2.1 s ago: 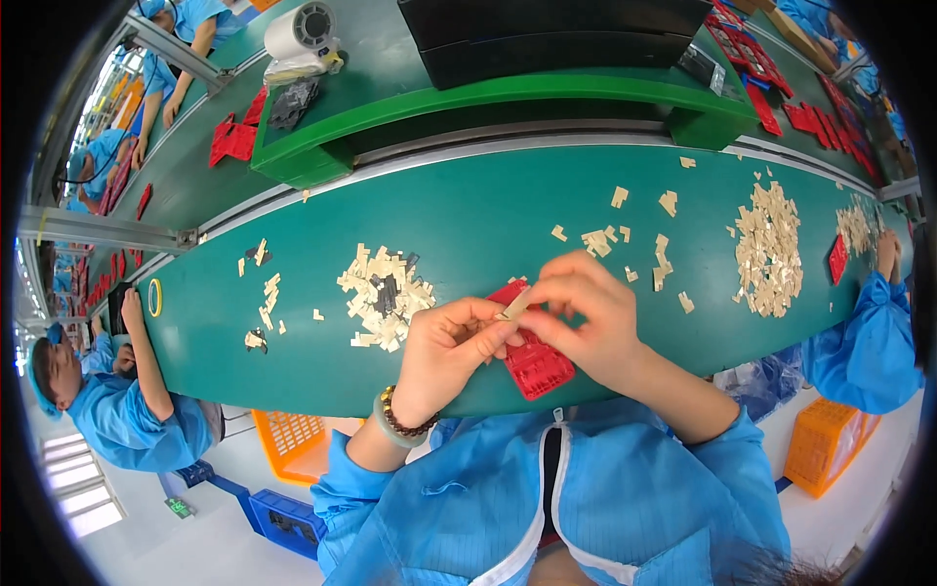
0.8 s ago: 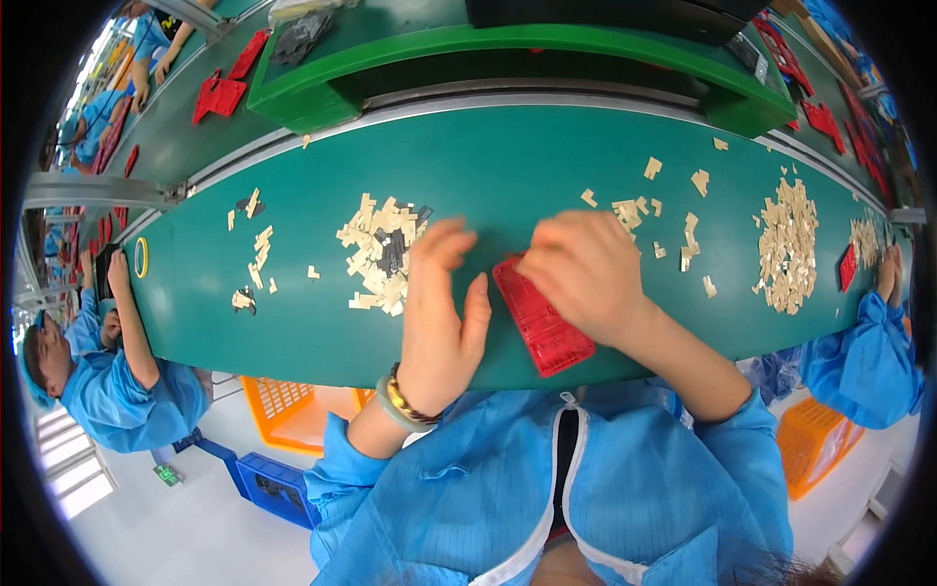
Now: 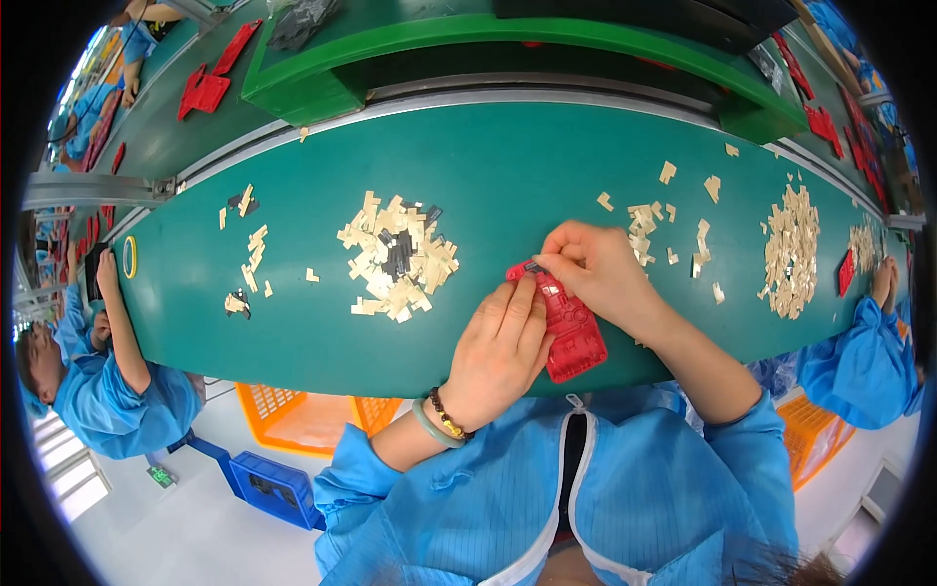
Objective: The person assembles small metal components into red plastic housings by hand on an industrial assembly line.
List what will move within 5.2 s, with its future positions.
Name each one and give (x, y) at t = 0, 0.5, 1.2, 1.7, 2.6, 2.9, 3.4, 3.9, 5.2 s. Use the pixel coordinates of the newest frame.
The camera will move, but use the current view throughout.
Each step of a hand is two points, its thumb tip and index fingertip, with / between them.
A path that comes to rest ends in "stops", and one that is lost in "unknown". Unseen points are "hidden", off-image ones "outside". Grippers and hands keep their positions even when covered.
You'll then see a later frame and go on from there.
red plastic housing: (561, 319) (567, 316) (514, 312) (182, 136) stops
red plastic housing: hidden hidden (223, 85) (254, 83) (561, 313) (557, 338) (557, 338) (557, 338) (556, 330)
small dark adhesive-backed component: hidden hidden hidden hidden (356, 200) (429, 219) (533, 300) (582, 339) (539, 273)
left hand: (540, 333)/(539, 296) (545, 312)/(551, 268) (563, 359)/(563, 299) (265, 131)/(267, 96) (353, 198)/(347, 191) (425, 236)/(421, 216) (530, 324)/(544, 313) (557, 346)/(571, 327) (545, 343)/(541, 305)
right hand: (539, 260)/(548, 261) (575, 287)/(576, 268) (569, 360)/(569, 336) (524, 339)/(504, 301) (553, 398)/(532, 385) (495, 291)/(483, 254) (542, 314)/(546, 288) (605, 309)/(622, 291) (551, 267)/(555, 272)

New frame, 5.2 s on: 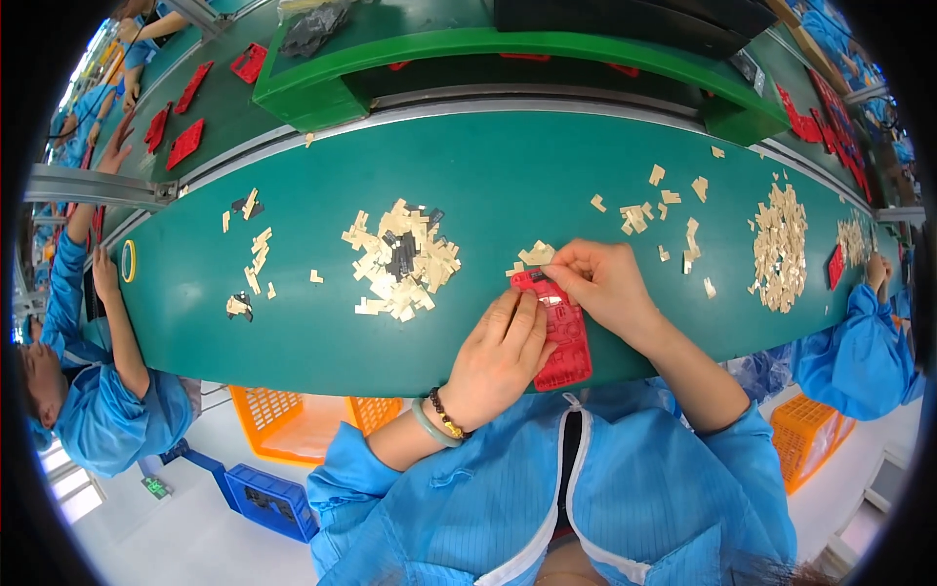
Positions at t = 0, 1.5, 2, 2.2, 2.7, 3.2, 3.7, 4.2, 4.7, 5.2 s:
red plastic housing: (555, 328) (549, 332) (245, 177) (160, 120) stops
red plastic housing: hidden (256, 80) (256, 80) (256, 80) (344, 230) (545, 298) stops
small dark adhesive-backed component: hidden hidden hidden hidden hidden hidden (398, 244) (528, 281) (556, 293) (593, 339)
left hand: (544, 343)/(540, 304) (543, 314)/(548, 280) (294, 231)/(287, 187) (242, 128)/(244, 90) (362, 300)/(362, 294) (411, 230)/(403, 212) (398, 222)/(393, 217) (517, 289)/(510, 267) (545, 308)/(553, 294) (567, 347)/(581, 328)
right hand: (548, 268)/(552, 273) (567, 384)/(562, 361) (507, 300)/(499, 247) (491, 292)/(484, 213) (577, 309)/(575, 240) (684, 241)/(693, 195) (473, 262)/(453, 222) (545, 294)/(536, 281) (563, 302)/(566, 277) (601, 322)/(622, 305)

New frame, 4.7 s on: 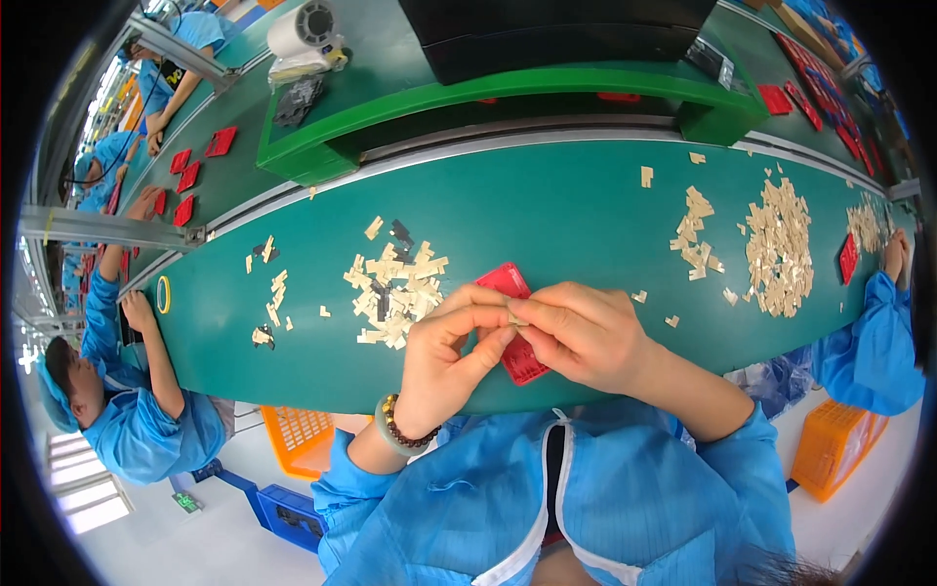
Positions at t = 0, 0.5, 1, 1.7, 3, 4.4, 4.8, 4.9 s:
red plastic housing: (514, 322) (514, 322) (514, 322) (523, 323) (524, 323) (165, 206) stops
red plastic housing: hidden hidden hidden hidden hidden (274, 140) (223, 141) (211, 152)
small dark adhesive-backed component: (517, 319) (559, 361) (532, 319) (502, 276) hidden hidden hidden hidden
left hand: (510, 334)/(517, 320) (535, 369)/(545, 351) (498, 322)/(515, 286) (526, 343)/(515, 311) (516, 300)/(508, 265) (270, 169)/(256, 141) (222, 182)/(220, 175) (218, 187)/(214, 178)
right hand: (525, 327)/(518, 305) (572, 344)/(590, 327) (584, 321)/(589, 305) (507, 268)/(514, 272) (549, 376)/(546, 361) (543, 357)/(524, 324) (575, 331)/(557, 302) (558, 334)/(536, 307)

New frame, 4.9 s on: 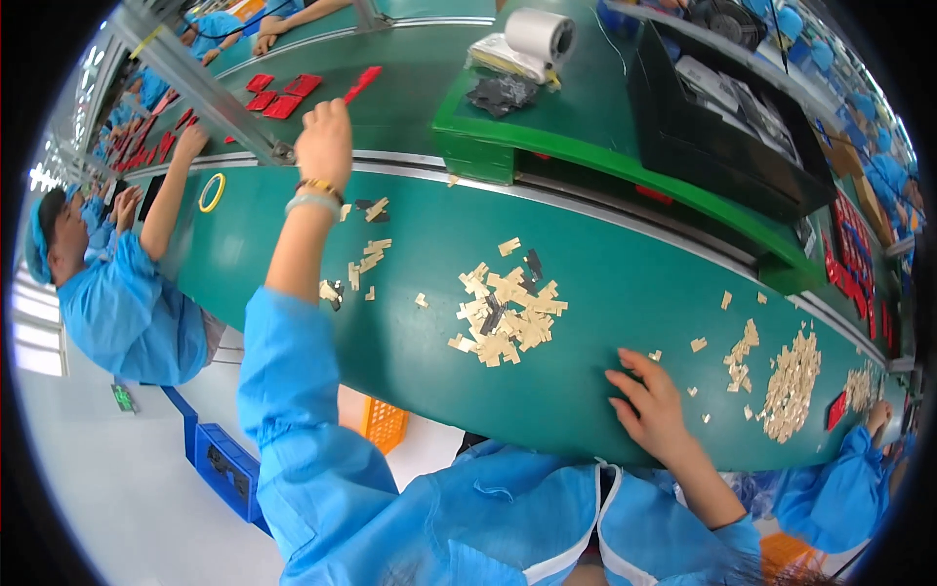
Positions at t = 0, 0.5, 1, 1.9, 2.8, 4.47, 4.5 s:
red plastic housing: (359, 85) (369, 117) stops
red plastic housing: hidden (431, 113) (360, 114) (607, 404) stops
small dark adhesive-backed component: hidden hidden hidden hidden (618, 391) (622, 343) (615, 349)
left hand: (339, 122)/(340, 112) (413, 129)/(427, 106) (359, 145)/(364, 130) (512, 262)/(519, 255) (608, 394)/(610, 391) (593, 388)/(609, 361) (593, 408)/(609, 384)
right hand: (617, 404)/(613, 377) (664, 411)/(668, 389) (643, 425)/(642, 406) (617, 390)/(606, 363) (624, 401)/(629, 388) (630, 352)/(635, 348) (627, 351)/(629, 350)

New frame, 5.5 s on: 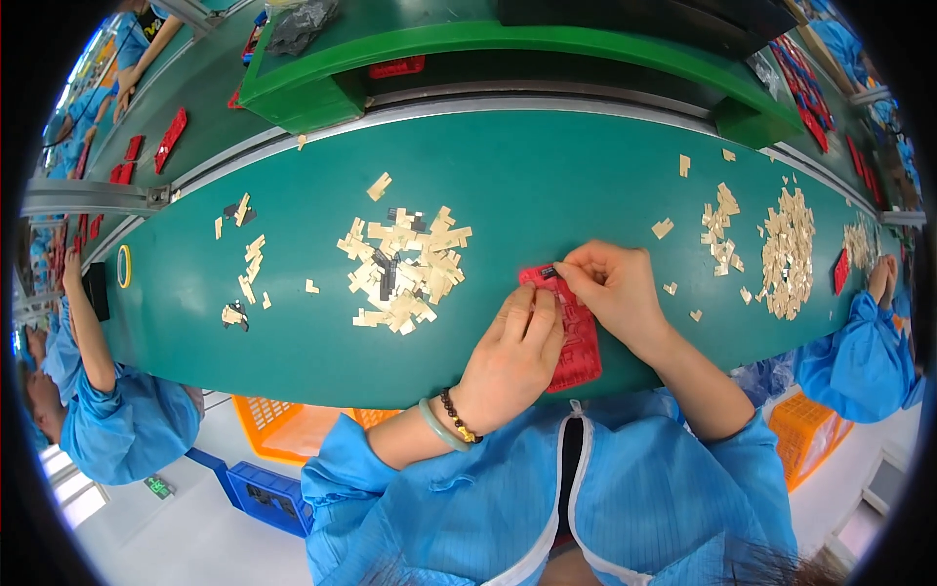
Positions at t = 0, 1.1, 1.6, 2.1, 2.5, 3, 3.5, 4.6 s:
red plastic housing: (564, 327) (579, 328) (574, 328) (585, 321) (558, 361) (125, 174) stops
left hand: (546, 343)/(549, 303) (554, 321)/(552, 289) (552, 324)/(556, 290) (560, 308)/(565, 264) (578, 327)/(569, 270) (236, 129)/(225, 97) (279, 111)/(288, 70) (404, 268)/(392, 223)
right hand: (559, 267)/(565, 276) (567, 283)/(576, 259) (583, 302)/(569, 283) (592, 373)/(588, 347) (588, 373)/(587, 360) (560, 335)/(540, 304) (601, 324)/(590, 299) (558, 378)/(528, 354)

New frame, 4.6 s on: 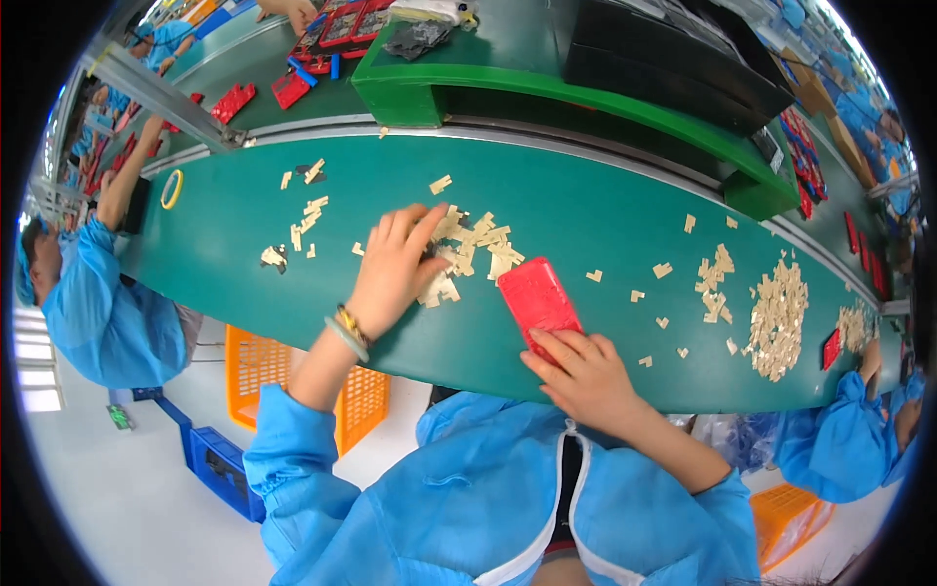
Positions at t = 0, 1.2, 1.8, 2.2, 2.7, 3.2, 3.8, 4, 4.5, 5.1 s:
red plastic housing: (542, 311) (537, 325) (537, 325) (539, 326) (558, 332) stops
red plastic housing: hidden (594, 154) (722, 294) (721, 321) stops
small dark adhesive-backed component: hidden hidden hidden hidden (515, 243) (547, 264) (592, 300) (593, 336) (575, 276) (558, 281)
left hand: (439, 258)/(442, 216) (490, 239)/(480, 228) (500, 232)/(499, 224) (496, 234)/(493, 221) (479, 246)/(480, 234) (486, 228)/(494, 214) (577, 371)/(590, 355) (568, 343)/(586, 329) (552, 281)/(574, 265) (548, 353)/(552, 318)
right hand: (548, 391)/(527, 357) (615, 213)/(597, 198) (681, 335)/(680, 313) (555, 344)/(540, 321) (531, 248)/(527, 237) (559, 263)/(563, 254) (593, 319)/(593, 304) (638, 287)/(646, 272) (614, 338)/(622, 324) (566, 276)/(567, 282)

